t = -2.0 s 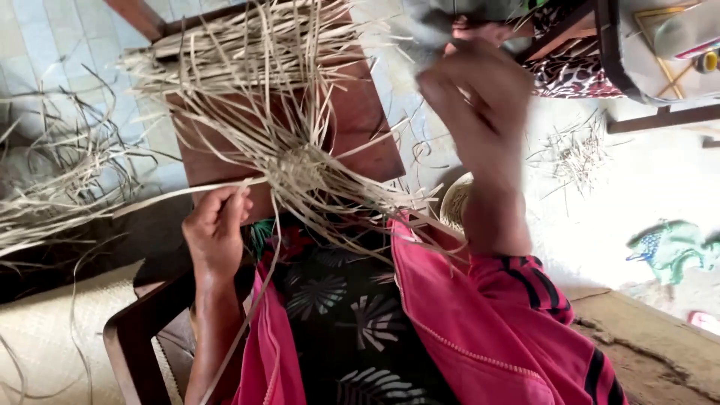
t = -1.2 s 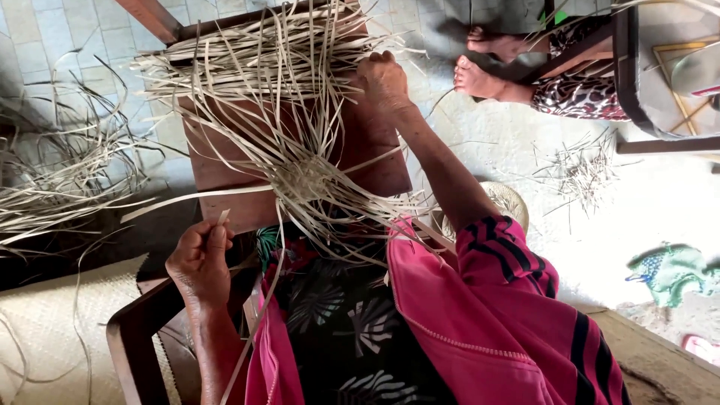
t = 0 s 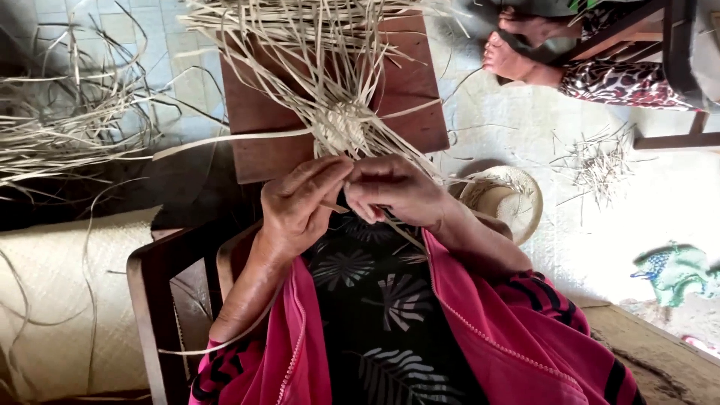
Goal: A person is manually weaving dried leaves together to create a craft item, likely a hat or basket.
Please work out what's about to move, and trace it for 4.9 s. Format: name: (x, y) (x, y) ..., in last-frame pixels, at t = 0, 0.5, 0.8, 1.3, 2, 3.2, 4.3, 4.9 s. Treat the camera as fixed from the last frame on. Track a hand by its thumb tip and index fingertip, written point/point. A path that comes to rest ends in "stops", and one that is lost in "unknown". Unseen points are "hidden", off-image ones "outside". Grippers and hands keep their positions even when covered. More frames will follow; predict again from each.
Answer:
single dried leaf strip: (382, 218) (320, 193) (337, 160) (390, 86) (422, 128) (324, 107) stops
left hand: (343, 175)/(354, 156) (313, 170)/(322, 164) (272, 141)/(276, 140) (286, 151)/(292, 163) (325, 154)/(321, 171) (272, 142)/(282, 136) (300, 127)/(301, 129) (316, 125)/(313, 129)
right hand: (349, 193)/(349, 205) (355, 190)/(360, 204) (410, 187)/(403, 192) (557, 56)/(499, 18) (343, 129)/(347, 137) (332, 95)/(332, 96) stops

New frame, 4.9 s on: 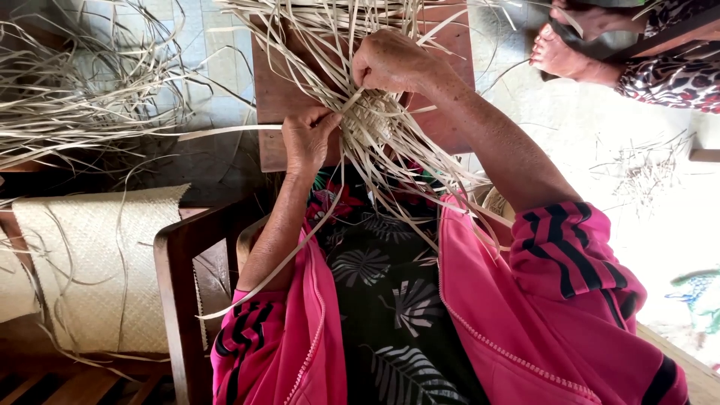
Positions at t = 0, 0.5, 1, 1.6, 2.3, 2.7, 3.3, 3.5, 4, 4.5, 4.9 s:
single dried leaf strip: (353, 99) (347, 98) (350, 99) (359, 78) hidden hidden hidden hidden hidden hidden hidden
left hand: (342, 115)/(338, 119) (339, 110)/(339, 113) (341, 109)/(344, 107) (342, 99)/(342, 111) (336, 109)/(338, 113) (336, 105)/(341, 111) (337, 106)/(339, 109) (341, 106)/(340, 109) (341, 104)/(342, 105) (336, 108)/(340, 109) (344, 108)/(338, 121)
right hand: (363, 83)/(360, 87) (351, 99)/(357, 93) (355, 94)/(358, 88) (352, 106)/(367, 109) (334, 104)/(344, 105) (356, 107)/(359, 118) (354, 105)/(369, 106) (363, 104)/(365, 106) (357, 116)/(357, 112) (353, 102)/(332, 97) (322, 95)/(307, 95)

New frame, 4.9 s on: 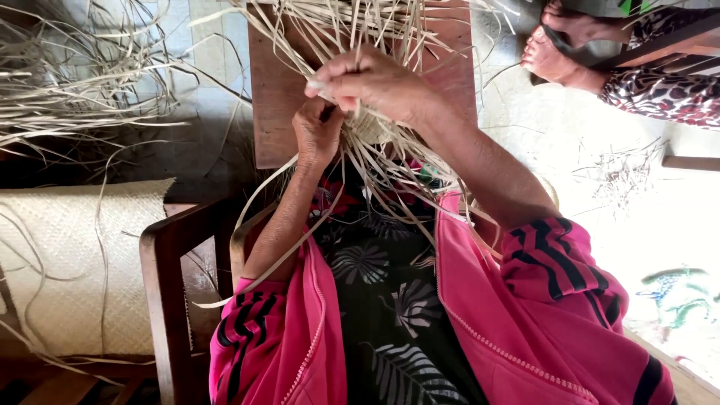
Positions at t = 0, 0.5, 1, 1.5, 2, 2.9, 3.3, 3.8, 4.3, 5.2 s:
left hand: (343, 106)/(337, 118) (347, 106)/(339, 112) (344, 101)/(342, 102) (343, 101)/(338, 118) (350, 102)/(339, 116) (337, 96)/(329, 120) (345, 100)/(345, 99) (348, 100)/(346, 95) (301, 90)/(301, 106) (347, 103)/(332, 126)
right hand: (325, 92)/(310, 91) (335, 99)/(332, 100) (336, 87)/(337, 91) (357, 115)/(354, 113) (357, 96)/(340, 90) (358, 113)/(360, 110) (386, 48)/outside (380, 140)/(389, 122) (384, 143)/(385, 147) (361, 160)/(363, 162)

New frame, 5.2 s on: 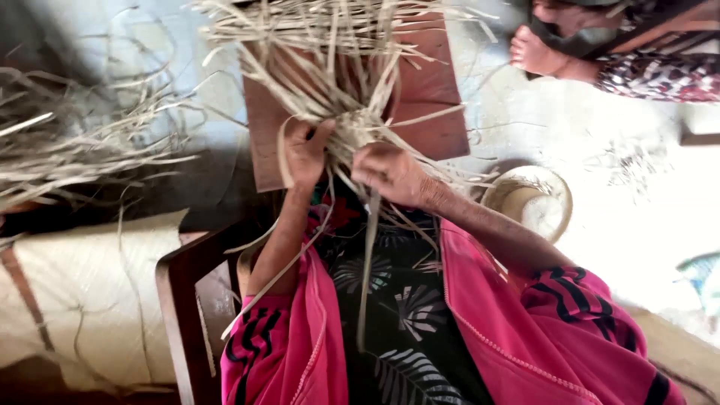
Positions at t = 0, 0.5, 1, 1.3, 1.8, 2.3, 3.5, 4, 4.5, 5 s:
partly woven leaf piece with loose strands: (354, 133) (353, 135) (338, 141) stops
single dried leaf strip: hidden hidden hidden hidden hidden (430, 4) (574, 7) (389, 140) (385, 149) (345, 149)
left hand: (333, 121)/(322, 143) (327, 123)/(293, 139) (400, 132)/(402, 138) (393, 77)/(390, 78) (371, 65)/(393, 16) (363, 84)/(399, 36) (376, 78)/(394, 26) (394, 155)/(390, 160) (387, 155)/(382, 161) (256, 201)/(260, 199)
right hand: (347, 173)/(350, 175) (477, 68)/(477, 39) (408, 85)/(407, 85) (409, 91)/(406, 94) (408, 96)/(407, 95) (460, 17)/(444, 10) (563, 46)/(571, 51) (393, 149)/(393, 150) (387, 154)/(386, 154) (437, 100)/(426, 105)

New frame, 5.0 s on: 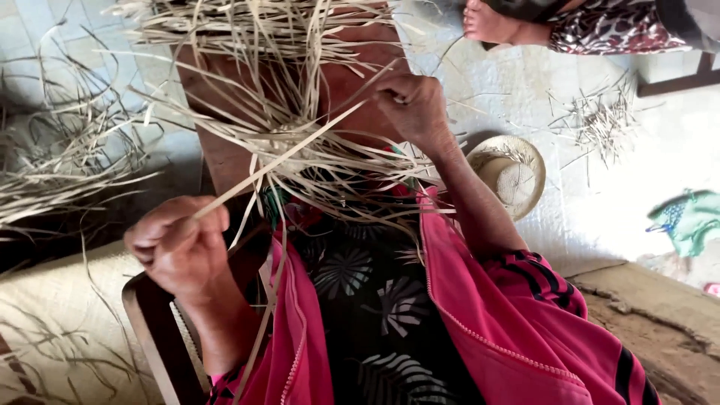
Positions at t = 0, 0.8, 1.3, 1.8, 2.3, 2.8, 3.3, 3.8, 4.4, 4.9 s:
small flat bamboo scraper: hidden hidden (201, 85) (209, 87) (252, 139) (297, 193) (232, 238) (297, 199) (290, 176) (214, 167)
single dried leaf strip: (287, 154) (305, 163) hidden hidden hidden hidden hidden hidden hidden hidden
single dried leaf strip: hidden hidden hidden outside (341, 73) (299, 174) (275, 165) (219, 195) (300, 163) (273, 175)
left hand: (191, 224)/(192, 222) (305, 169)/(298, 166) (207, 100)/(214, 100) (213, 100)/(221, 104) (262, 152)/(248, 141) (302, 184)/(302, 188) (198, 239)/(199, 255) (280, 172)/(289, 160) (296, 170)/(296, 168) (222, 169)/(228, 170)
right hand: (381, 89)/(371, 96) (313, 165)/(319, 167) outside outside (571, 5)/outside (312, 175)/(312, 174) (376, 81)/(367, 80) (297, 171)/(300, 180) (309, 163)/(306, 161) (331, 173)/(333, 182)

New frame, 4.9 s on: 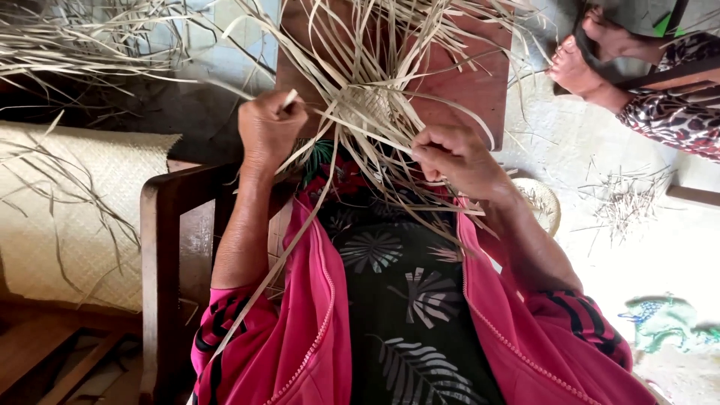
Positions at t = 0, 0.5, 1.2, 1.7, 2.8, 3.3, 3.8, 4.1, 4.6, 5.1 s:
single dried leaf strip: (360, 130) (389, 152) (378, 113) (366, 104) outside (333, 89) (341, 90) (341, 86) (343, 82) (345, 82)
left hand: (296, 104)/(301, 107) (206, 92)/(195, 87) (380, 128)/(374, 110) (369, 115)/(363, 114) (254, 89)/(257, 90) (315, 97)/(317, 99) (333, 102)/(323, 95) (333, 97)/(330, 94) (334, 93)/(329, 101) (335, 95)/(334, 96)
right hand: (417, 152)/(415, 161) (449, 165)/(447, 170) (376, 117)/(372, 109) (374, 90)/(372, 85) outside/(506, 27) (345, 80)/(345, 81) (343, 75)/(338, 74) (348, 71)/(340, 72) (338, 67)/(350, 71) (352, 73)/(359, 74)

